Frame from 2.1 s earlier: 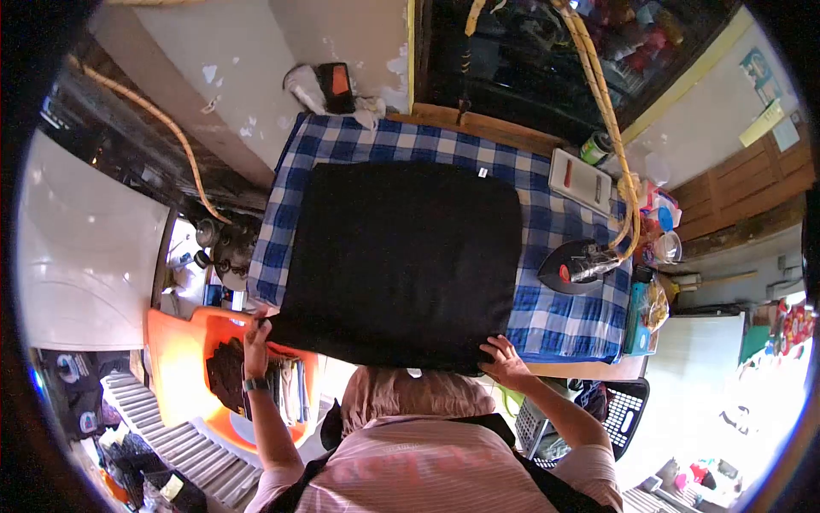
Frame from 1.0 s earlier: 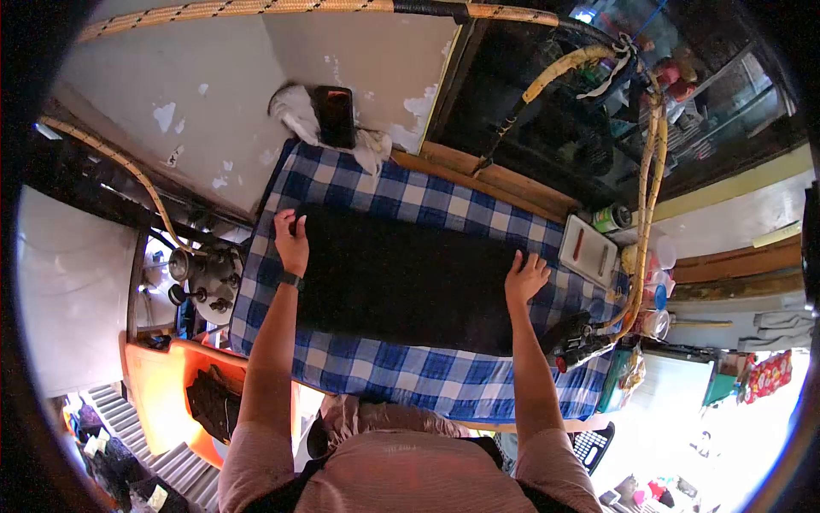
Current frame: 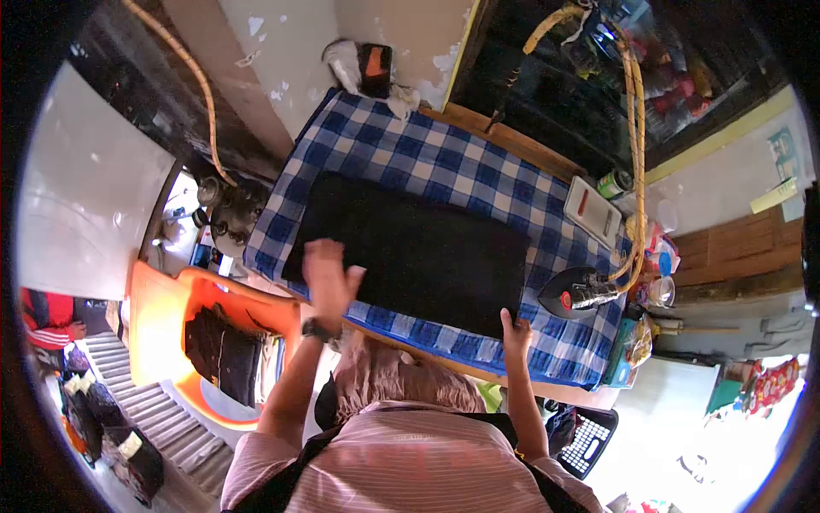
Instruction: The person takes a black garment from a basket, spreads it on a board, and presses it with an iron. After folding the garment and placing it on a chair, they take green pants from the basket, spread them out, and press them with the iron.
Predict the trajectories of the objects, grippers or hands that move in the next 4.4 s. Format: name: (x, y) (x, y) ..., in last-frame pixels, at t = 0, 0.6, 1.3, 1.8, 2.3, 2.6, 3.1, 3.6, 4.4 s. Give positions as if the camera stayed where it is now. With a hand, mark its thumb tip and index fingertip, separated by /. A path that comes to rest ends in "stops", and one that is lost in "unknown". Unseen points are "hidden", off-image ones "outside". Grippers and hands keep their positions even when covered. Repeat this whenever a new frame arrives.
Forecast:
black garment: (413, 251) (373, 239) (373, 239) (373, 239) (373, 239) (381, 242) (408, 245) stops
steam iron: (577, 294) (577, 294) (560, 281) (385, 300) (440, 212) (509, 253) (534, 271) (527, 272) (467, 229)
left hand: (361, 266)/(338, 243) (440, 344)/(424, 311) (410, 357)/(414, 334) (323, 293)/(313, 277) (355, 297)/(349, 269) (291, 266)/(273, 262) (416, 300)/(416, 290) (391, 319)/(379, 284) (407, 327)/(424, 310)
right hand: (504, 311)/(516, 317) (426, 294)/(429, 260) (557, 280)/(571, 280) (379, 310)/(377, 281) (430, 194)/(443, 186) (511, 239)/(519, 242) (540, 262)/(548, 266) (529, 268)/(536, 258) (469, 215)/(482, 218)

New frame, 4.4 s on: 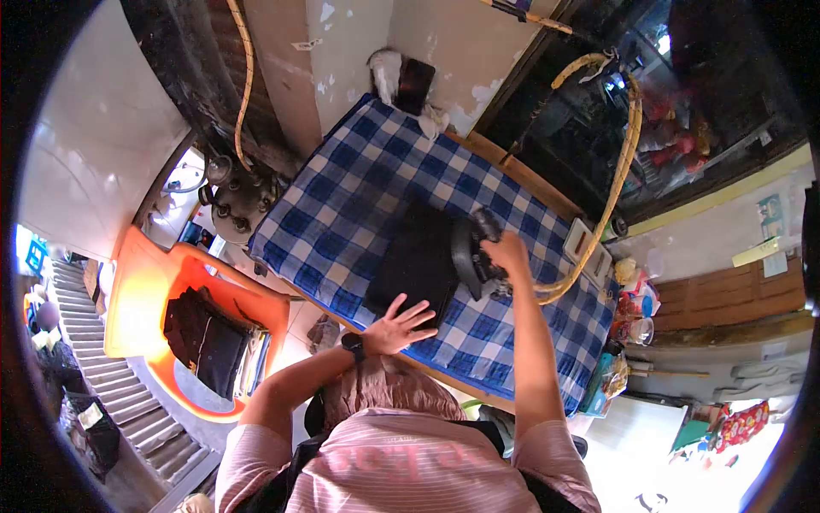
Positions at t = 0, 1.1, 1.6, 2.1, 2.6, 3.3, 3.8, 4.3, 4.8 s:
black garment: (420, 263) (423, 307) (399, 309) (399, 309) (409, 311) (184, 346) (203, 336) stops
steam iron: (478, 253) (523, 279) (424, 302) (492, 294) (550, 311) stops
left hand: (412, 338)/(433, 324) (369, 319)/(356, 317) (319, 313)/(321, 312) (354, 317)/(354, 319) (368, 324)/(357, 316) (142, 338)/(137, 327) (201, 367)/(204, 363) (218, 375)/(232, 372) (400, 366)/(399, 362)
right hand: (486, 241)/(496, 245) (531, 274)/(540, 259) (422, 302)/(436, 280) (499, 284)/(505, 292) (452, 279)/(474, 272) (197, 349)/(200, 334) (324, 360)/(326, 349) (401, 392)/(406, 389) (525, 446)/(538, 451)

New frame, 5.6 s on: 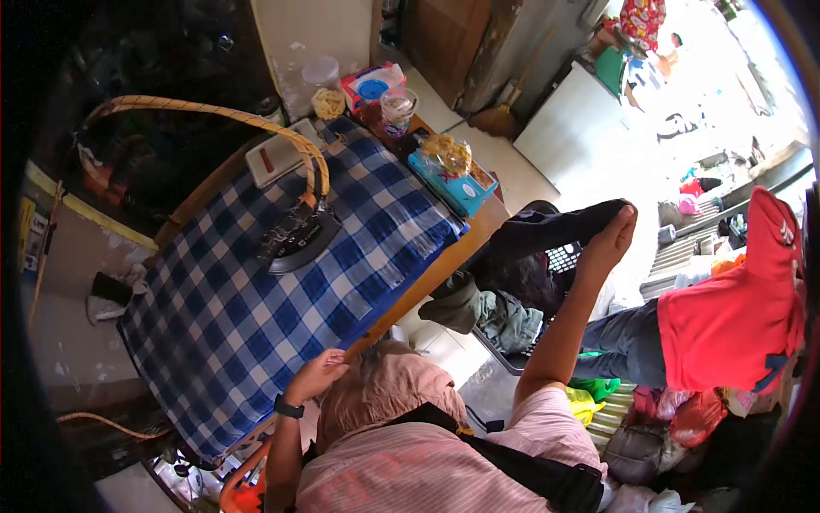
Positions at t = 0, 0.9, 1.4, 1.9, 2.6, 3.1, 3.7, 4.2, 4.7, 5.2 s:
steam iron: (301, 239) (301, 239) (276, 248) (270, 238) stops
navy sleeveless shirt: (545, 233) (79, 364) (185, 352) (174, 353) (199, 385) (203, 379) (205, 364) (238, 336) (260, 338) (250, 326)
left hand: (346, 365)/(343, 352) (104, 410)/(96, 407) (215, 383)/(202, 376) (207, 367)/(207, 367) (260, 482)/(260, 444) (268, 449)/(263, 399) (285, 398)/(277, 354) (281, 361)/(283, 348) (179, 296)/(162, 293) (107, 307)/(110, 299)
right hand: (629, 207)/(613, 201) (123, 131)/(124, 137) (242, 250)/(233, 231) (257, 309)/(258, 307) (257, 328)/(259, 320) (264, 323)/(266, 321) (282, 321)/(276, 325) (364, 309)/(335, 322) (376, 361)/(382, 337) (418, 253)/(408, 249)

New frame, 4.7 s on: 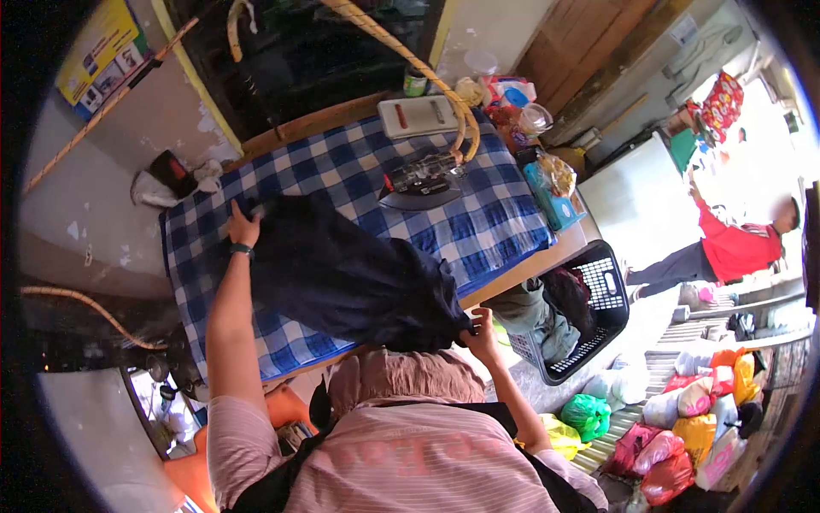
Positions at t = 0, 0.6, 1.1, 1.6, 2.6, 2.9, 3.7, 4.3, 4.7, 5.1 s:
navy sleeveless shirt: (352, 276) (403, 252) (211, 214) (242, 310) (272, 284) (277, 278) (283, 292) (316, 321) stops
left hand: (258, 208)/(236, 199) (177, 184)/(181, 179) (59, 295)/(54, 284) (122, 381)/(114, 371) (162, 404)/(155, 390) (209, 355)/(191, 351) (197, 382)/(195, 382) (201, 327)/(185, 331) (203, 320)/(190, 321) (204, 330)/(195, 318)
right hand: (461, 329)/(473, 309) (573, 236)/(562, 232) (590, 154)/(554, 124) (438, 223)/(426, 203) (411, 240)/(426, 236) (444, 219)/(447, 222) (463, 253)/(474, 258) (393, 233)/(414, 229) (370, 240)/(389, 229) (439, 269)/(445, 271)

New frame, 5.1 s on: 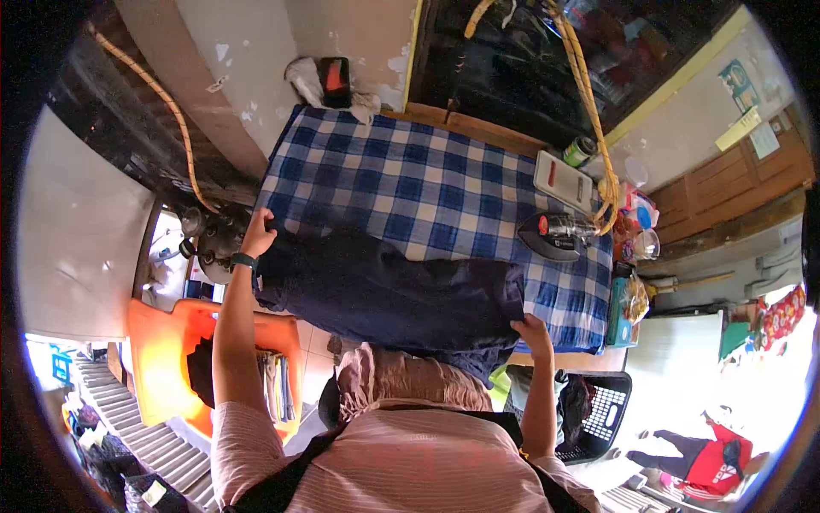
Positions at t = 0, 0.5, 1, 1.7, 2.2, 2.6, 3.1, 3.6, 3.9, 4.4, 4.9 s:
navy sleeveless shirt: (395, 298) (395, 298) (399, 161) (387, 193) (417, 124) (411, 168) (387, 225) (384, 228) (393, 232) (400, 239) (399, 232)
left hand: (273, 227)/(272, 211) (259, 224)/(250, 225) (153, 101)/(150, 96) (165, 112)/(170, 106) (172, 75)/(184, 65) (179, 170)/(189, 169) (281, 264)/(279, 257) (324, 284)/(310, 293) (313, 288)/(301, 290) (308, 305)/(298, 303) (325, 193)/(317, 182)
right hand: (513, 317)/(515, 322) (544, 284)/(542, 284) (683, 167)/(680, 157) (598, 205)/(598, 191) (659, 114)/(657, 102) (608, 241)/(606, 230) (521, 295)/(523, 298) (526, 299)/(535, 294) (517, 302)/(528, 295) (527, 321)/(527, 310) (511, 210)/(514, 199)

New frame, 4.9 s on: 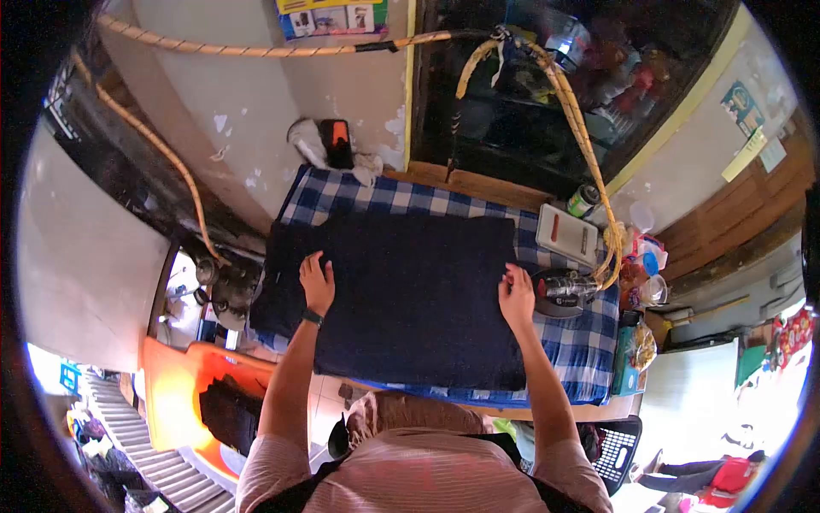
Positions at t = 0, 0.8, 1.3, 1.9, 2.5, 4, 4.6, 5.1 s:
steam iron: (564, 292) (564, 292) (564, 292) (555, 292) (552, 292) (315, 306) (373, 235) (496, 260)
left hand: (328, 260)/(320, 249) (336, 199)/(328, 199) (346, 200)/(336, 187) (398, 351)/(397, 333) (327, 371)/(339, 344) (246, 308)/(246, 314) (242, 295)/(239, 291) (282, 261)/(273, 242)
right hand: (508, 275)/(511, 264) (520, 211)/(526, 208) (502, 218)/(509, 209) (563, 295)/(566, 266) (546, 298)/(551, 294) (281, 306)/(290, 283) (335, 223)/(354, 205) (484, 233)/(493, 246)

